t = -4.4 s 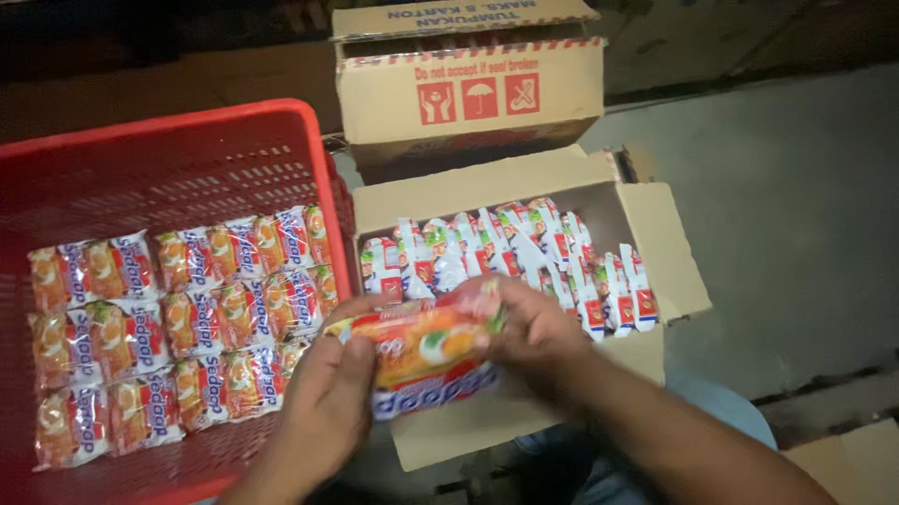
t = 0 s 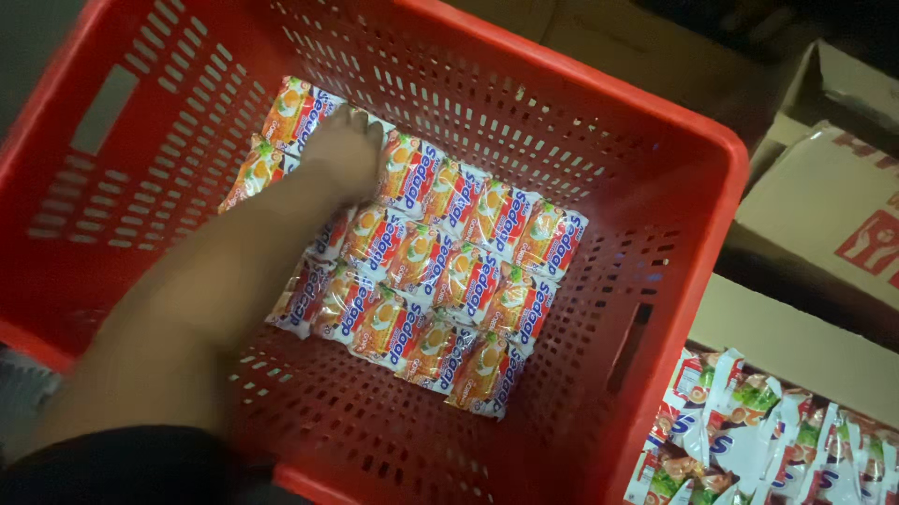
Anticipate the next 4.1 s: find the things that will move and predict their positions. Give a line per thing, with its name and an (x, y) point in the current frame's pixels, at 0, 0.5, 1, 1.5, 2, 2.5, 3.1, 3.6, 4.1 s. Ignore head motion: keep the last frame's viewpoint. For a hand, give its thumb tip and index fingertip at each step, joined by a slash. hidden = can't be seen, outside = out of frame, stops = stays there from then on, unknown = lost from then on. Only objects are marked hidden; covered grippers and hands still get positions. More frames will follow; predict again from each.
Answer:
orange and white Sedaap noodle packet: (360, 143) (413, 168) stops
orange and white Sedaap noodle packet: hidden hidden hidden hidden hidden outside outside outside (442, 220)
left hand: (387, 168)/(374, 140) (403, 216)/(422, 178) (484, 249)/(451, 249) (514, 446)/(477, 442) (515, 358)/(505, 328) (550, 376)/(559, 330) outside/(664, 472) outside (411, 321)/(387, 224)

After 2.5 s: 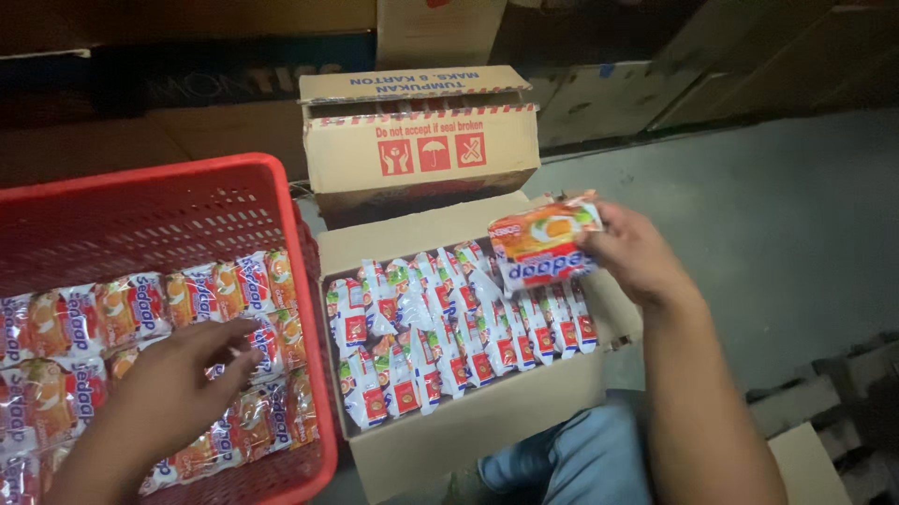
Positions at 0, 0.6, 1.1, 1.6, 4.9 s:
orange and white Sedaap noodle packet: (545, 244) (365, 386) (392, 417) (79, 317) (128, 354)
left hand: (251, 361)/(257, 329) (326, 407)/(335, 357) (363, 466)/(355, 409) (49, 396)/(3, 351) (175, 418)/(176, 426)
right hand: (576, 244)/(566, 223) (439, 334)/(431, 358) (429, 376)/(427, 382) (424, 393)/(402, 393) (421, 455)/(407, 461)

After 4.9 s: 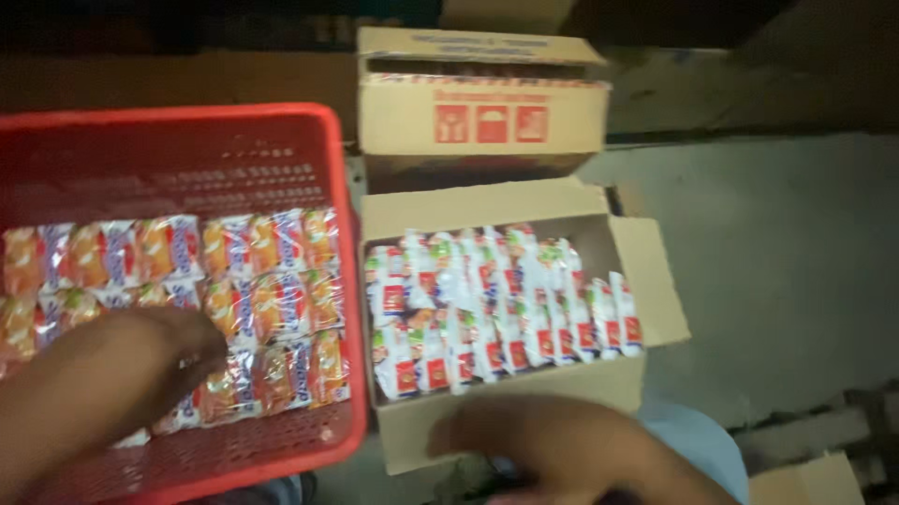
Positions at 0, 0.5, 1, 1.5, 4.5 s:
orange and white Sedaap noodle packet: hidden (538, 258) (532, 260) (544, 243) (170, 392)
left hand: (210, 372)/(209, 379) (294, 334)/(295, 328) (284, 314)/(293, 291) (291, 314)/(296, 288) (153, 413)/(156, 403)
right hand: (457, 449)/(440, 451) (559, 257)/(561, 251) (538, 267)/(557, 260) (552, 253)/(555, 232) (562, 396)/(555, 404)

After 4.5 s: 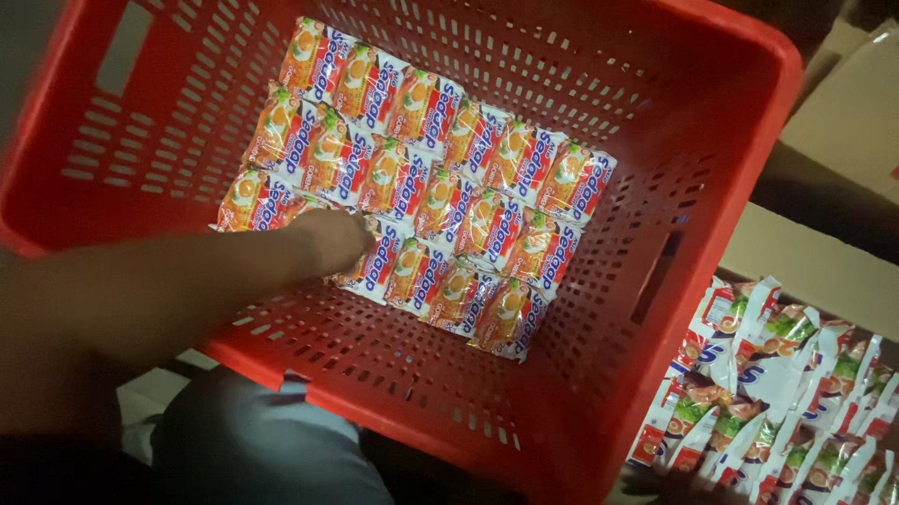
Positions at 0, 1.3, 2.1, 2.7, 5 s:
orange and white Sedaap noodle packet: hidden hidden (885, 460) (704, 489) (478, 132)
left hand: (348, 267)/(351, 258) (527, 342)/(507, 329) (656, 399)/(666, 364) outside/(710, 473) (447, 176)/(489, 142)
right hand: (700, 488)/(683, 487) outside/(871, 401) outside outside/(738, 432) (823, 467)/(783, 450)

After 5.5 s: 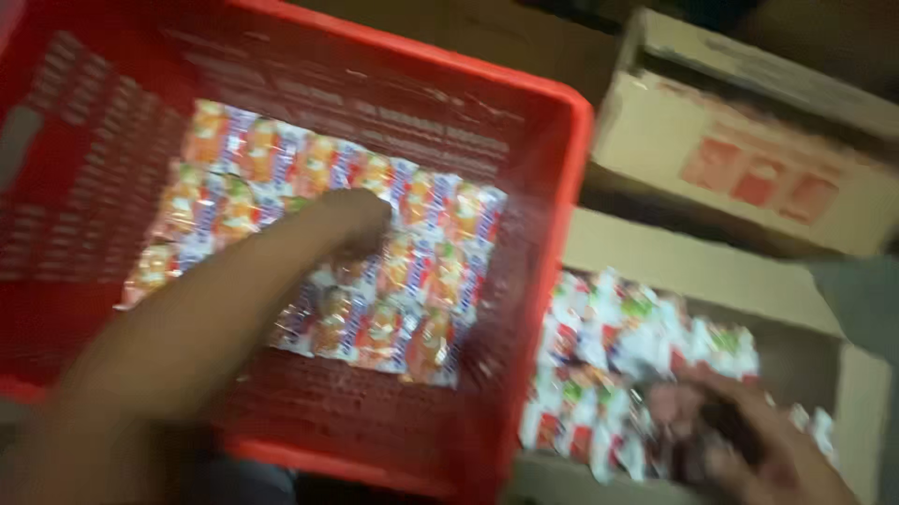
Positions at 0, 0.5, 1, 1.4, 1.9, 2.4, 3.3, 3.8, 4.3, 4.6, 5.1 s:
orange and white Sedaap noodle packet: hidden hidden hidden (703, 334) (739, 413) (625, 452) (215, 261) (355, 258) (359, 249) (360, 242) (366, 253)
left hand: (353, 248)/(368, 238) (448, 409)/(425, 401) (444, 343)/(434, 320) (435, 337)/(426, 311) (552, 361)/(570, 332) (590, 465)/(602, 369) (202, 262)/(194, 197) (352, 258)/(342, 229) (349, 298)/(382, 257) (342, 283)/(373, 254) (390, 238)/(406, 191)
right hand: (699, 419)/(675, 383) (884, 397)/(862, 347) (687, 335)/(687, 315) (686, 344)/(678, 330) (770, 390)/(741, 360) (601, 441)/(584, 379) (688, 463)/(643, 385) (702, 465)/(656, 388) (699, 464)/(662, 416) (694, 496)/(662, 410) (695, 488)/(663, 401)

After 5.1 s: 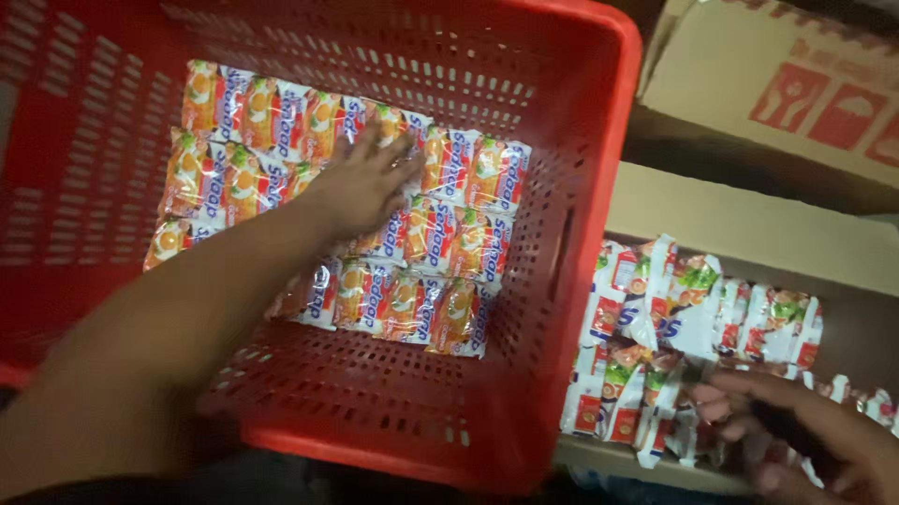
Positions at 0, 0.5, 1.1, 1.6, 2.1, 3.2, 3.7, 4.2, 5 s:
orange and white Sedaap noodle packet: hidden hidden hidden hidden hidden (675, 348) (609, 354) (65, 167) (368, 306)
left hand: (412, 209)/(427, 156) (415, 221)/(416, 153) (361, 257)/(395, 174) (476, 416)/(455, 382) (515, 369)/(473, 373) (593, 364)/(571, 381) (579, 387)/(640, 249) (58, 192)/outside (338, 336)/(396, 305)
right hand: (757, 481)/(718, 383) (762, 480)/(732, 383) (745, 379)/(723, 384) (828, 411)/(807, 342) (766, 317)/(754, 321) (713, 421)/(682, 333) (742, 422)/(674, 293) (844, 383)/(770, 302) (825, 406)/(757, 334)

